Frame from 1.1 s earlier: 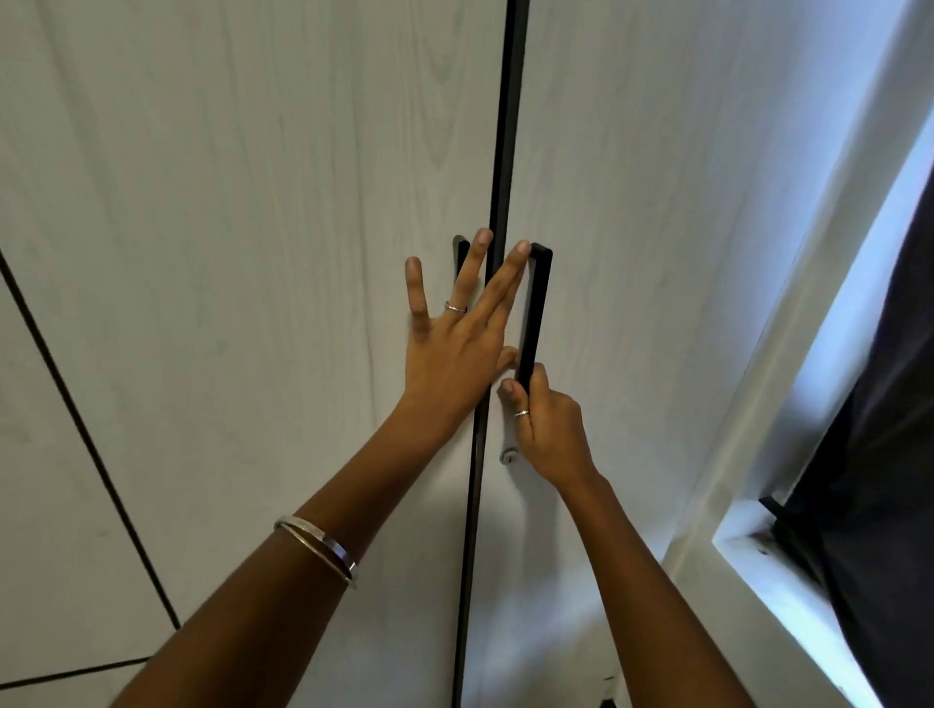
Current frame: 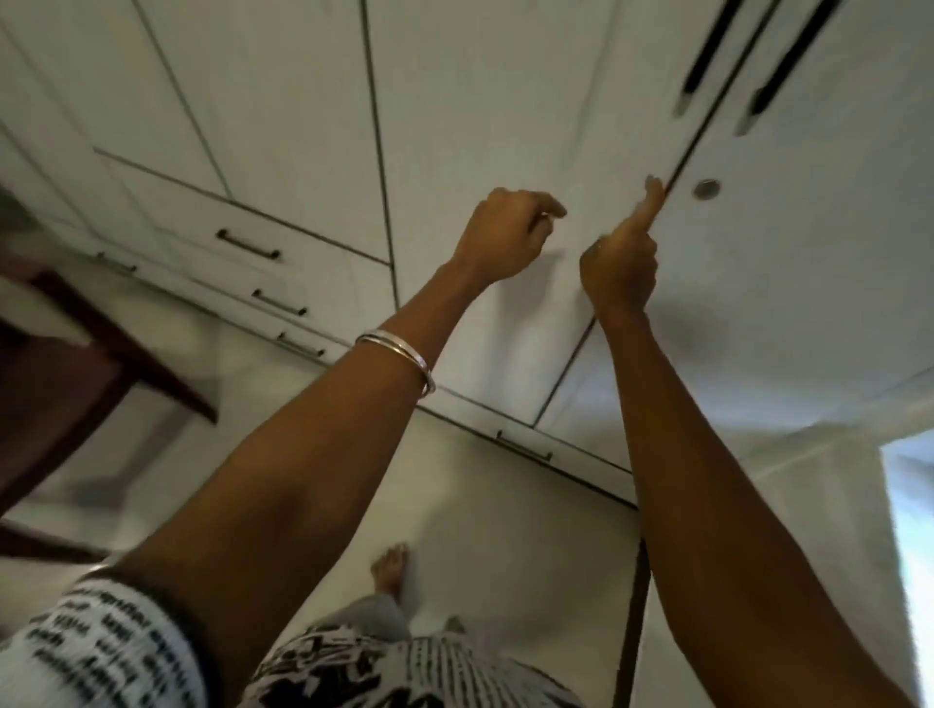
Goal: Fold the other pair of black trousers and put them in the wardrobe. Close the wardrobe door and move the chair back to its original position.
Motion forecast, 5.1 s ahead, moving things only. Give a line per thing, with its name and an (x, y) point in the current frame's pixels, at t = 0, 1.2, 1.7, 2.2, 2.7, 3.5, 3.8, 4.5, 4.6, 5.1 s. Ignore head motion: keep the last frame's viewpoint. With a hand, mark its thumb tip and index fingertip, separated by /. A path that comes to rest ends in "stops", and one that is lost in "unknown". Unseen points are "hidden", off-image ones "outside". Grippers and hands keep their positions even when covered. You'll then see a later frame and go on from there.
maroon plastic armchair: (51, 401) (51, 401) outside outside outside outside outside (112, 484) (133, 510) (307, 689)
left hand: (538, 226)/(555, 220) outside outside outside outside outside outside (117, 378)/(157, 325) (152, 388)/(195, 339) (338, 485)/(393, 445)
right hand: (610, 247)/(657, 185) outside outside outside outside outside/(19, 364) (23, 532)/(75, 469) outside outside outside

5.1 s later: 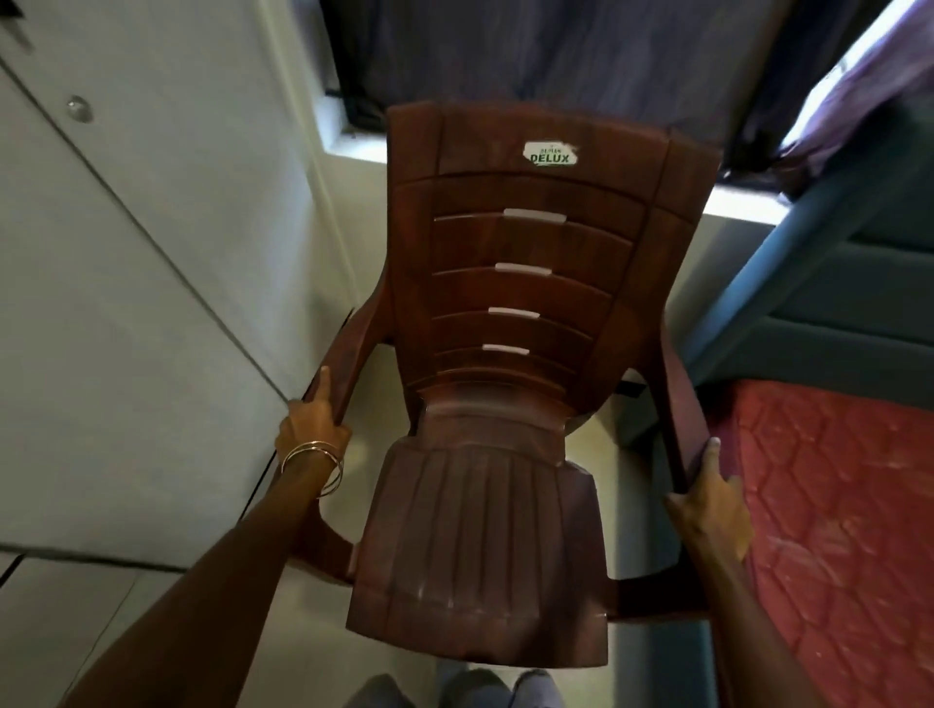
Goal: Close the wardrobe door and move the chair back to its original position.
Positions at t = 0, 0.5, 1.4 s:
maroon plastic armchair: (496, 397) (562, 267) (562, 237)
left hand: (349, 425)/(318, 364) (425, 320)/(406, 267) (446, 299)/(437, 255)
right hand: (662, 494)/(715, 438) (670, 378)/(723, 351) (642, 346)/(679, 330)

